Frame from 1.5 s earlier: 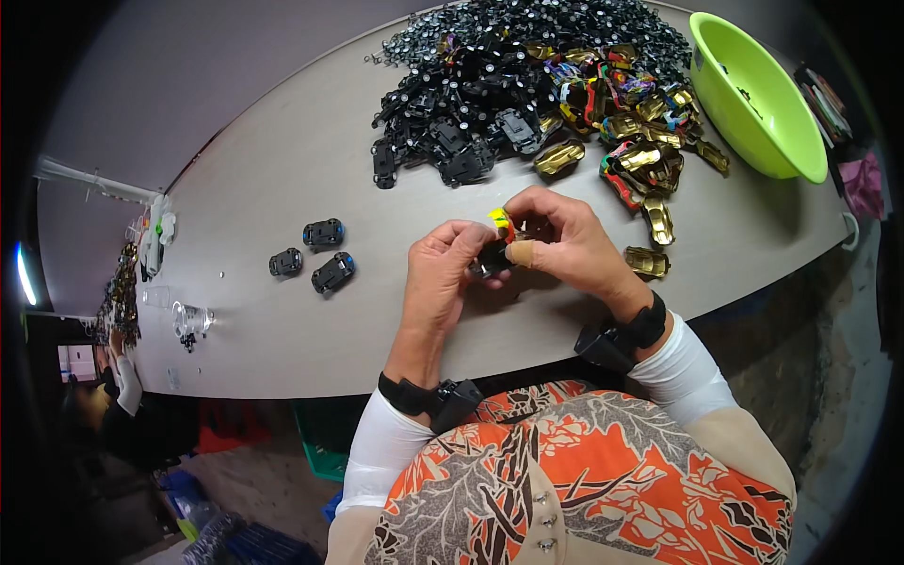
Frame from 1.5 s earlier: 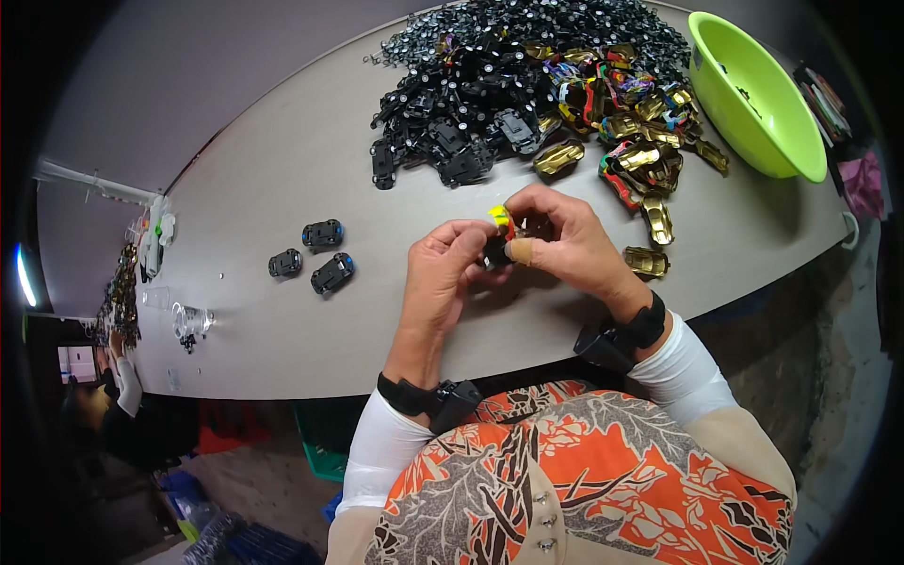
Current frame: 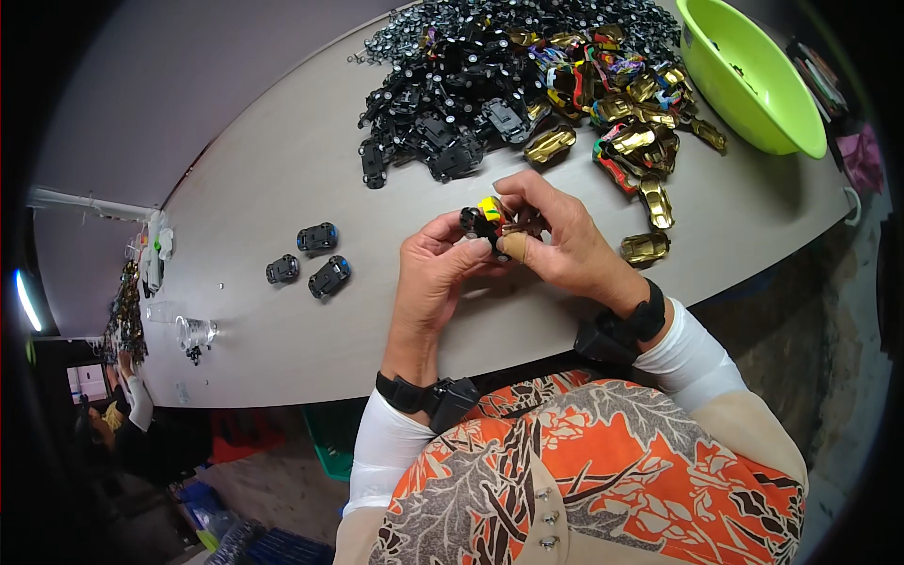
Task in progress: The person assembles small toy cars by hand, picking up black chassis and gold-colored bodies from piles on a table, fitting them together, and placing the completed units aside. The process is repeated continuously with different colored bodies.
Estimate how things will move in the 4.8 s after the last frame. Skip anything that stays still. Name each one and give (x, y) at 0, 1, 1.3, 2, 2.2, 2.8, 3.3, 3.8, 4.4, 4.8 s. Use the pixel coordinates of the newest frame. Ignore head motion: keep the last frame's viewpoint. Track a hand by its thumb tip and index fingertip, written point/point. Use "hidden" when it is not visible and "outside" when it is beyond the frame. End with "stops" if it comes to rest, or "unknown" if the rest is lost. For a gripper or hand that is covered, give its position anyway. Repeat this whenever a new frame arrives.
black toy car chassis: (480, 229) (480, 241) (478, 249) (473, 253) (474, 259) (484, 252) (470, 250) (497, 255) (450, 274) (361, 281)
yellow and red car body: (494, 215) (499, 229) (506, 239) (505, 240) (505, 241) (505, 242) (499, 243) (493, 244) (457, 267) hidden
small metal hand tool: hidden (518, 224) (513, 236) (512, 248) (514, 250) (520, 227) (518, 225) (514, 246) (499, 267) (516, 226)
left hand: (483, 240)/(487, 215) (499, 251)/(492, 225) (504, 260)/(501, 242) (503, 260)/(501, 250) (509, 264)/(506, 255) (489, 256)/(496, 245) (475, 234)/(477, 217) (501, 261)/(503, 243) (467, 280)/(468, 264) (311, 224)/(286, 205)
right hand: (509, 240)/(499, 196) (524, 232)/(520, 230) (524, 243)/(520, 241) (520, 250)/(517, 251) (520, 251)/(518, 250) (529, 229)/(521, 225) (532, 227)/(520, 222) (523, 248)/(516, 241) (505, 266)/(492, 254) (521, 226)/(508, 217)

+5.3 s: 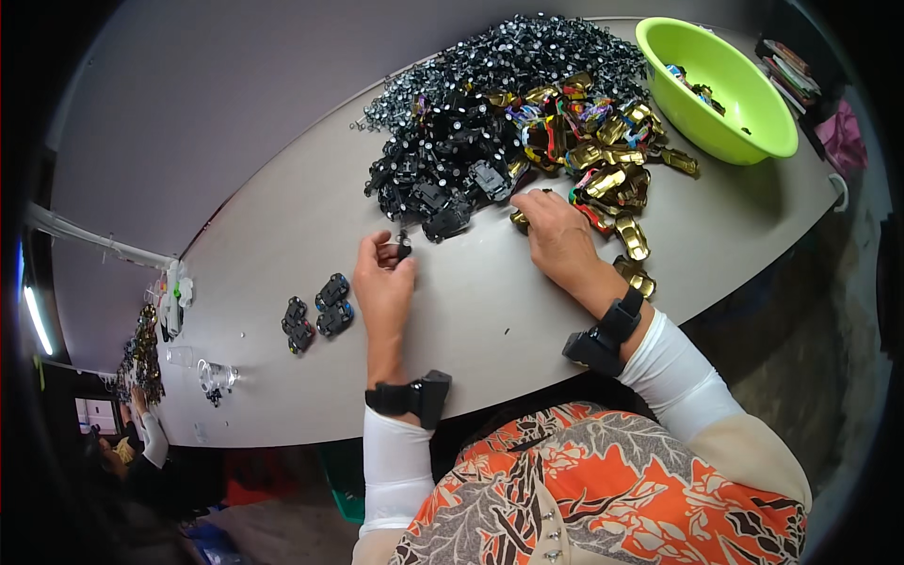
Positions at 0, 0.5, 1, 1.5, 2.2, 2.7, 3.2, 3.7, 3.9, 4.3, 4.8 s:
black toy car chassis: (398, 249) (456, 267) (457, 273) (461, 275) (472, 279) (457, 277) (459, 277) (465, 277) stops
gold car body with white markings: hidden (492, 261) (482, 275) (491, 255) (489, 255) (493, 246) (485, 253) (473, 267) (471, 269) (473, 270) (478, 277)
gold car body with blue paint: (523, 218) (482, 267) (501, 280) (485, 276) (501, 271) (494, 285) (495, 288) (492, 264) hidden hidden hidden
left hand: (404, 260)/(390, 235) (475, 278)/(464, 244) (477, 285)/(470, 250) (466, 277)/(460, 244) (478, 294)/(472, 255) (450, 277)/(457, 250) (452, 276)/(458, 252) (471, 284)/(470, 252) stops
right hand: (537, 221)/(516, 206) (503, 257)/(493, 238) (494, 259)/(495, 232) (495, 270)/(491, 239) (498, 267)/(492, 244) (503, 260)/(497, 223) (490, 272)/(488, 240) (490, 285)/(480, 249) (491, 289)/(471, 258) (489, 289)/(469, 263) (492, 293)/(473, 269)

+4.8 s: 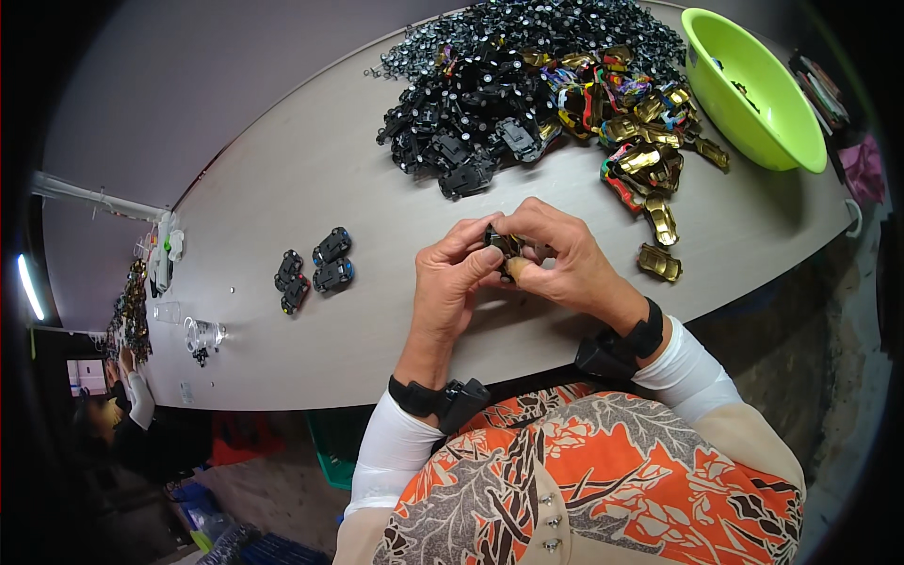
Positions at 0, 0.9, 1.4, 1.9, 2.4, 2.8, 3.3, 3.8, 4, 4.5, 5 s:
black toy car chassis: (496, 246) (502, 241) (489, 272) (487, 280) (491, 273) (482, 272) (475, 273) (489, 274) (487, 285) (461, 298) (319, 315)
gold car body with white markings: (501, 242) (505, 236) (511, 265) hidden hidden hidden (475, 243) hidden hidden hidden hidden
gold car body with blue paint: hidden (527, 232) (527, 215) (522, 219) (528, 216) (521, 227) (530, 306) (530, 306) (530, 306) (530, 306) (518, 316)
small metal hand tool: hidden hidden (519, 262) (519, 274) (517, 266) (516, 260) (515, 253) (522, 249) (524, 247) (531, 243) hidden
left hand: (499, 250)/(500, 215) (498, 248)/(498, 212) (514, 289)/(505, 260) (514, 299)/(505, 269) (514, 283)/(505, 267) (487, 270)/(488, 241) (492, 260)/(494, 248) (498, 279)/(503, 266) (503, 289)/(508, 278) (475, 293)/(478, 283) (328, 299)/(310, 279)
right hand: (514, 261)/(498, 233) (513, 248)/(511, 228) (526, 265)/(516, 263) (525, 273)/(526, 277) (520, 264)/(521, 262) (528, 246)/(523, 236) (521, 256)/(517, 249) (518, 269)/(514, 267) (513, 281)/(510, 278) (527, 259)/(516, 236) (543, 309)/(536, 303)

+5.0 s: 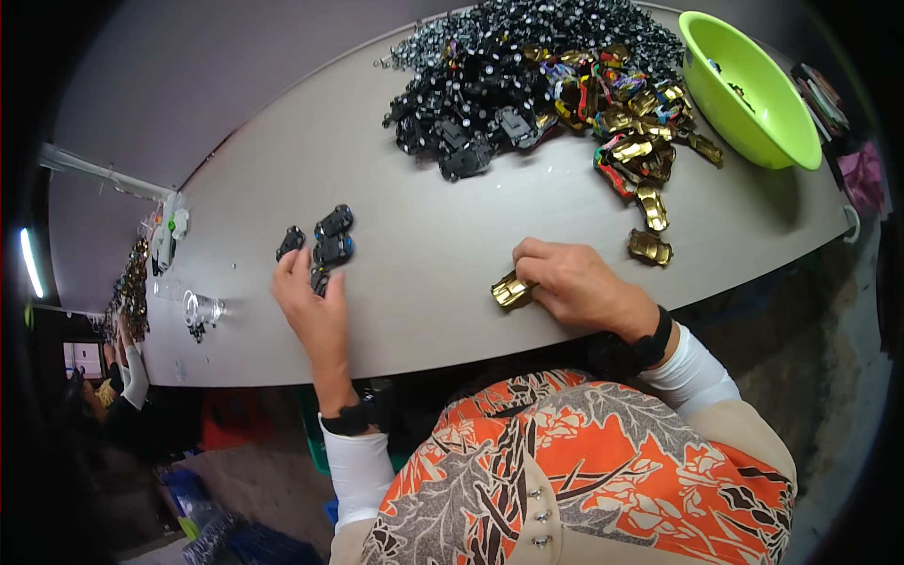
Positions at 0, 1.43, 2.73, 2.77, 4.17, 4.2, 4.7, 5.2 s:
gold car body with blue paint: (511, 290) (518, 199) (502, 206) (501, 206) (509, 208) (510, 210) (509, 221) (508, 231)
black toy car chassis: (466, 161) (501, 216) (498, 222) (497, 222) (499, 218) (498, 220) (500, 238) (484, 217)
small metal hand tool: hidden hidden hidden hidden (527, 203) (527, 203) (527, 235) hidden
left hand: (328, 271)/(313, 251) (503, 229)/(502, 198) (500, 232)/(498, 194) (500, 232)/(498, 194) (509, 232)/(512, 200) (509, 234)/(512, 203) (517, 252)/(520, 237) (486, 221)/(482, 194)
right hand: (536, 288)/(529, 281) (524, 211)/(526, 186) (517, 226)/(509, 203) (517, 227)/(509, 202) (527, 213)/(528, 207) (532, 209)/(532, 209) (531, 240)/(528, 234) (523, 238)/(515, 231)

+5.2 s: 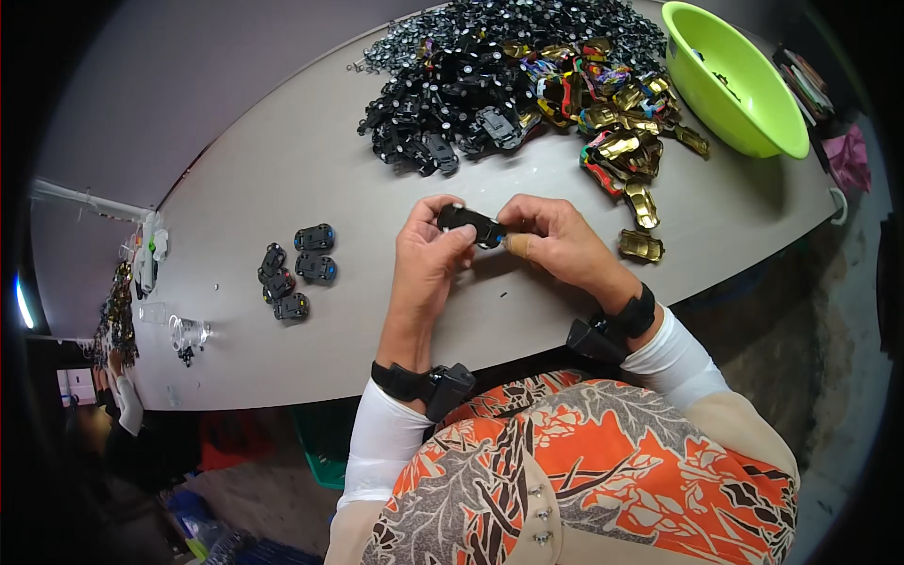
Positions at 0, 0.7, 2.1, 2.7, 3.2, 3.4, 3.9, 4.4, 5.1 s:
black toy car chassis: (470, 226) (494, 244) (293, 298) stops
black toy car chassis: hidden hidden hidden (421, 165) (463, 229) (484, 236) (467, 236) (463, 238) (484, 204)
gold car body with yellow paint: (641, 244) (641, 244) (641, 244) (553, 228) (523, 199) (483, 202) (463, 210) (471, 209) (499, 194)
gray toy car chassis: (442, 153) (442, 153) (442, 153) (449, 188) (431, 178) stops
left hand: (472, 229)/(466, 201) (499, 250)/(503, 236) (403, 184)/(395, 160) (441, 207)/(442, 184) (456, 233)/(454, 194) (467, 240)/(466, 200) (446, 215)/(456, 184) (455, 217)/(460, 187) (490, 230)/(477, 194)
right hand: (511, 245)/(503, 238) (520, 245)/(515, 240) (560, 215)/(544, 194) (582, 213)/(574, 204) (527, 220)/(515, 183) (497, 212)/(501, 183) (492, 239)/(488, 217) (492, 234)/(488, 213) (512, 215)/(507, 187)

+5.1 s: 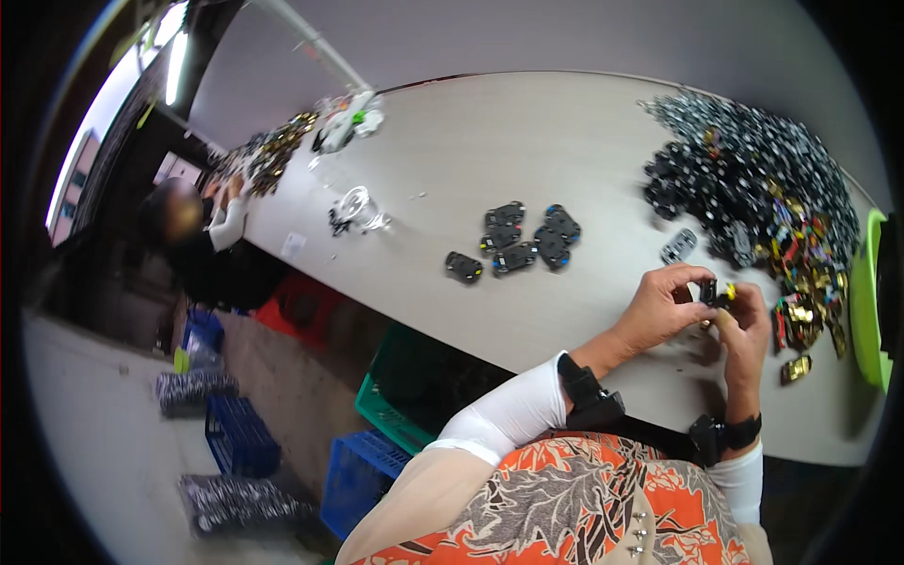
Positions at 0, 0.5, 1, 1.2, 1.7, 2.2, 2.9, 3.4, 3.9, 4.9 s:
black toy car chassis: (709, 292) (690, 291) (692, 297) (690, 291) (691, 295) (696, 308) (690, 307) (683, 319) (680, 307) (684, 327)
gold car body with yellow paint: (726, 294) (728, 302) (721, 300) (731, 303) (725, 304) (709, 297) (708, 308) (706, 311) (704, 314) hidden
small metal hand tool: hidden hidden hidden hidden hidden hidden (723, 314) (699, 332) (717, 314) (703, 336)
left hand: (701, 314)/(709, 282) (688, 280)/(697, 265) (691, 292)/(697, 272) (689, 284)/(695, 266) (691, 290)/(698, 271) (692, 313)/(702, 281) (692, 327)/(698, 297) (692, 340)/(692, 328) (683, 313)/(692, 295) (691, 342)/(693, 330)
right hand: (719, 313)/(728, 290) (720, 315)/(735, 285) (709, 321)/(720, 293) (723, 315)/(736, 288) (716, 317)/(727, 293) (704, 324)/(708, 296) (727, 320)/(727, 304) (702, 334)/(701, 328) (719, 318)/(719, 309) (704, 345)/(702, 340)

